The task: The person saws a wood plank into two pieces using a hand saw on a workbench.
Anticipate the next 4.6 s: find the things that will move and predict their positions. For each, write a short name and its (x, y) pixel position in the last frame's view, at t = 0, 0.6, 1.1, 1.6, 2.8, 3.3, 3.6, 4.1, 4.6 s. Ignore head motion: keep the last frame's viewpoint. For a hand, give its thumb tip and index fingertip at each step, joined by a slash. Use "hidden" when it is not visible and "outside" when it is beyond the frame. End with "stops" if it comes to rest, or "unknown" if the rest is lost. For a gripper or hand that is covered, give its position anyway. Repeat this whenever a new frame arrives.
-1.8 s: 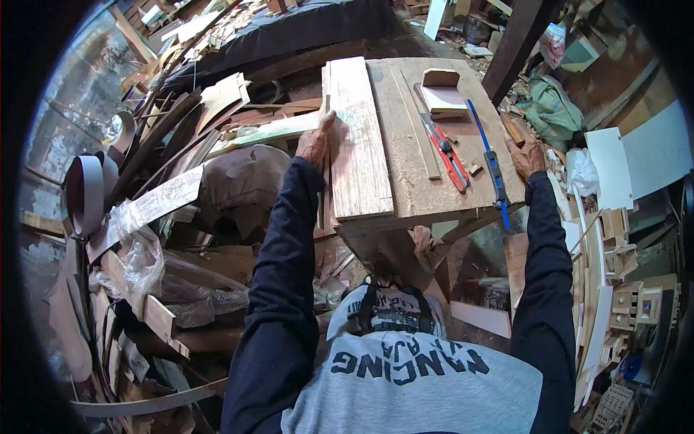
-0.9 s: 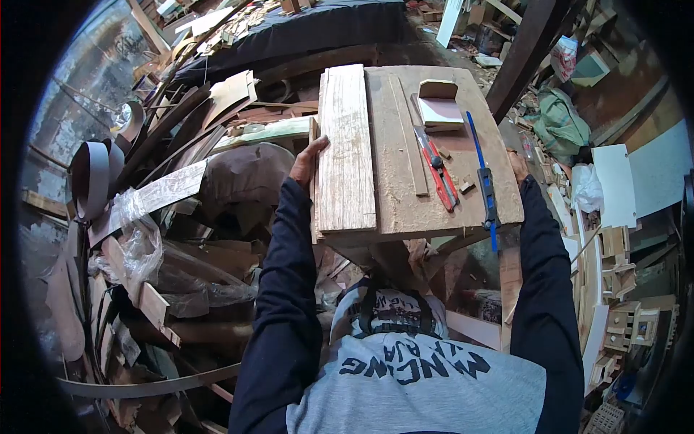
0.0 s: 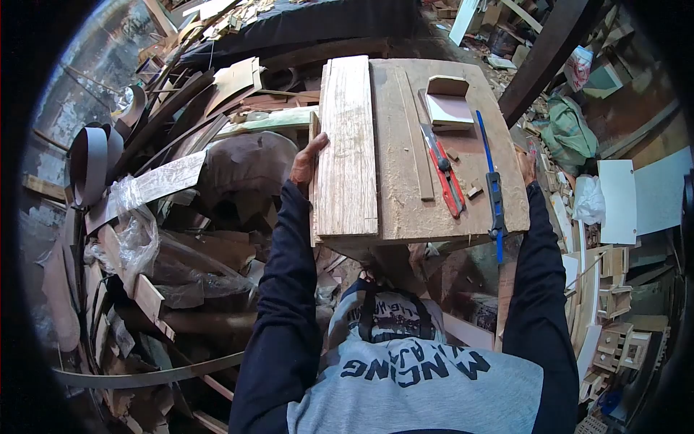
small wooden workbench: (416, 152) (415, 151) (416, 151) (418, 155) (420, 163) (419, 171) (419, 172) (418, 174) (419, 179)
hand saw with orange wooden handle: hidden hidden hidden hidden (532, 180) (528, 188) stops
short narrow wood plank: (313, 179) (315, 168) (315, 176) (315, 186) (312, 179) (318, 192) (319, 205) (303, 200) (307, 209)
left hand: (320, 138)/(339, 136) (326, 133)/(341, 134) (326, 130)/(337, 132) (322, 138)/(328, 132) (323, 137)/(328, 134) (324, 137)/(330, 133) (323, 151)/(338, 148) (308, 145)/(317, 138) (312, 151)/(317, 144)
right hand: (512, 150)/(509, 153) (507, 150)/(505, 150) (505, 154)/(503, 149) (503, 173)/(505, 165) (525, 172)/(526, 168) (520, 180)/(527, 175) stops

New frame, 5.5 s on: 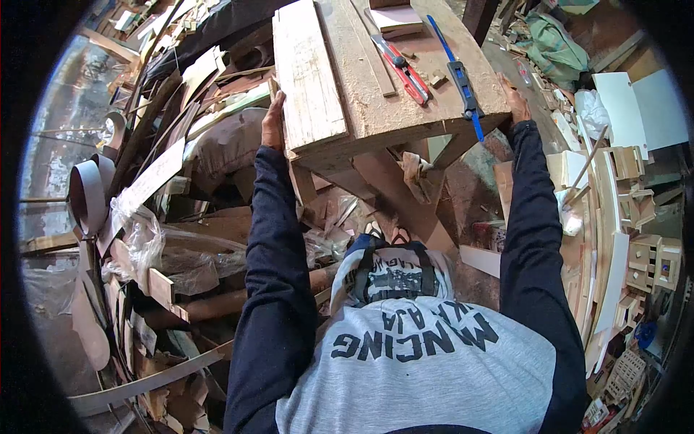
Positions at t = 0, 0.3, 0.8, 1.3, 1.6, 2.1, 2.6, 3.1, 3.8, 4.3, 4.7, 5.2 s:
hand saw with orange wooden handle: (498, 144) (494, 147) (496, 152) (497, 156) (499, 170) (498, 174) (499, 174) (508, 176) (512, 175) (511, 178) (516, 176) (517, 174)
short narrow wood plank: (290, 157) (289, 157) (289, 154) (288, 152) (288, 155) (287, 157) (290, 160) (290, 160) (299, 154) stops
left hand: (275, 101)/(281, 92) (269, 97)/(278, 90) (270, 98)/(278, 89) (274, 94)/(280, 89) (273, 99)/(281, 92) (273, 102)/(282, 93) (275, 102)/(281, 95) (279, 99)/(289, 94) (284, 99)/(289, 92) (287, 101)/(289, 93) (292, 101)/(290, 95) (294, 101)/(295, 102)
right hand: (496, 77)/(497, 80) (493, 92)/(493, 85) (496, 87)/(492, 84) (500, 85)/(493, 87) (495, 88)/(493, 84) (498, 95)/(496, 88) (496, 95)/(496, 90) (510, 85)/(513, 87) (510, 87)/(515, 86) (506, 87)/(515, 87) (511, 87)/(517, 88) (514, 87)/(520, 87)

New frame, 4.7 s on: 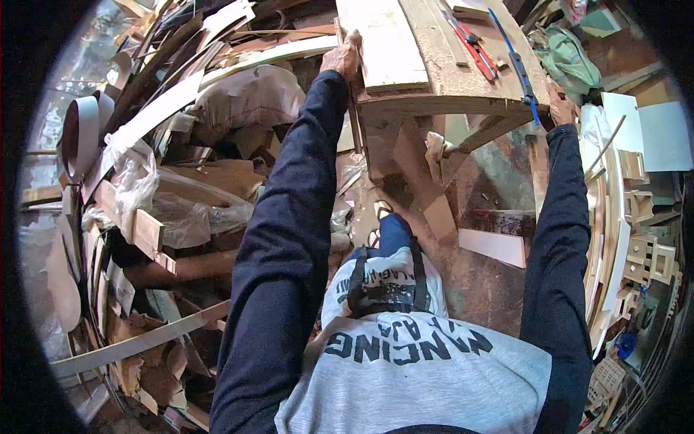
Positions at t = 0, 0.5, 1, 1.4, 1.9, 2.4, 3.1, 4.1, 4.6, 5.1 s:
small wooden workbench: (445, 59) (447, 57) (448, 58) (446, 59) (451, 55) (451, 56) (438, 45) stops
left hand: (355, 40)/(348, 37) (356, 41)/(351, 45) (352, 45)/(348, 39) (355, 48)/(369, 32) (363, 49)/(366, 36) (360, 55)/(373, 39) (351, 48)/(364, 37) (346, 51)/(353, 43) (355, 46)/(361, 38) (354, 54)/(356, 40)
right hand: (546, 82)/(548, 85) (548, 83)/(551, 85) (547, 83)/(550, 85) (554, 86)/(550, 83) (559, 85)/(552, 78) (556, 96)/(555, 83) (551, 85)/(551, 85) stops

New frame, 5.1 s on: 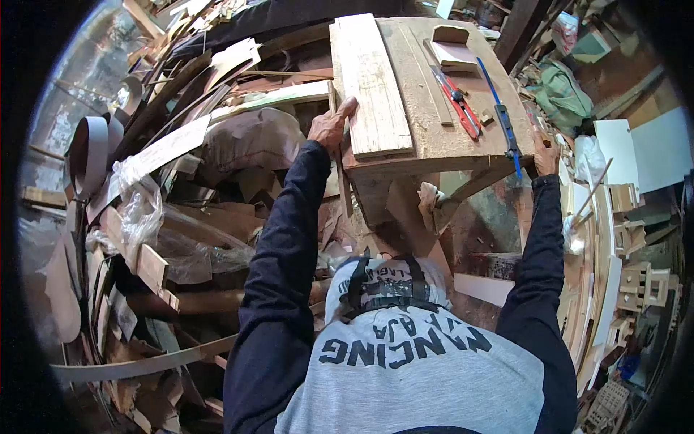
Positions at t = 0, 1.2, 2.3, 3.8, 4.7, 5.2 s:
small wooden workbench: (429, 103) (402, 139) stops
hand saw with orange wooden handle: (525, 195) (548, 158) (516, 296) (379, 292) (374, 255) (385, 255)
short narrow wood plank: (338, 152) (330, 151) (336, 154) (371, 305) (366, 262) (376, 261)
long thin brown plywood sheet: (410, 217) (410, 217) (410, 217) (410, 217) (423, 213) (424, 223)
pale wood offcut: (427, 202) (427, 202) (427, 202) (427, 202) (427, 202) (445, 219)
left hand: (347, 114)/(349, 99) (346, 103)/(334, 104) (355, 107)/(338, 110) (363, 292)/(368, 285) (375, 263)/(372, 266) (383, 265)/(381, 261)
right hand: (535, 129)/(535, 130) (543, 142)/(559, 136) (488, 340)/(516, 326) (425, 327)/(417, 330) (437, 242)/(447, 230) (437, 248)/(444, 241)

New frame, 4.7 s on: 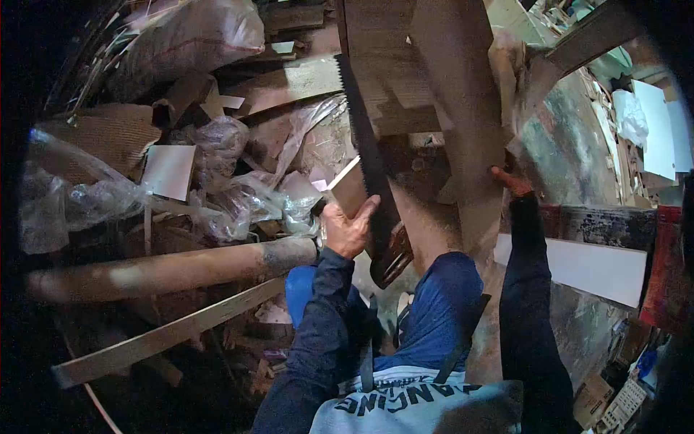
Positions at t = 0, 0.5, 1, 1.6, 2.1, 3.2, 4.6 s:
hand saw with orange wooden handle: (372, 174) (397, 186) (411, 191) (424, 192) (443, 201) (421, 207) (403, 194)
short narrow wood plank: (351, 193) (376, 199) (390, 202) (403, 205) (416, 214) (406, 207) (394, 184)
long thin brown plywood sheet: (464, 114) (470, 132) (491, 173) (501, 241) (496, 242) (500, 195) (505, 169)
pale wood offcut: (510, 81) (534, 105) (560, 180) (540, 279) (520, 247) (514, 220) (514, 220)
left hand: (376, 196)/(368, 203) (393, 206)/(387, 196) (402, 212)/(398, 202) (407, 215)/(404, 207) (412, 224)/(410, 219) (399, 218)/(394, 209) (464, 53)/(464, 45)
right hand: (491, 170)/(502, 153) (498, 179)/(504, 169) (519, 262)/(525, 254) (496, 328)/(500, 322) (490, 284)/(498, 288) (471, 216)/(478, 207) unknown

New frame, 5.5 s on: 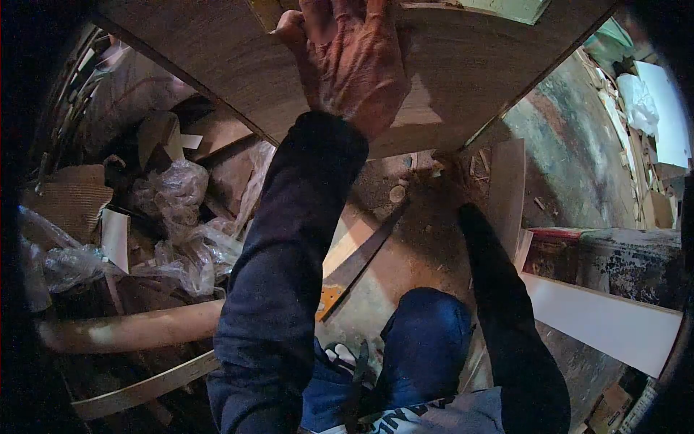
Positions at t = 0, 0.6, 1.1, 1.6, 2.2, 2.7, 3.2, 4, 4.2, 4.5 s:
left hand: (412, 34)/(380, 7) (413, 35)/(388, 4) (410, 33)/outside (414, 31)/outside (411, 29)/outside (410, 33)/outside (403, 36)/outside (396, 41)/outside (386, 70)/(382, 14) (340, 269)/(315, 242)

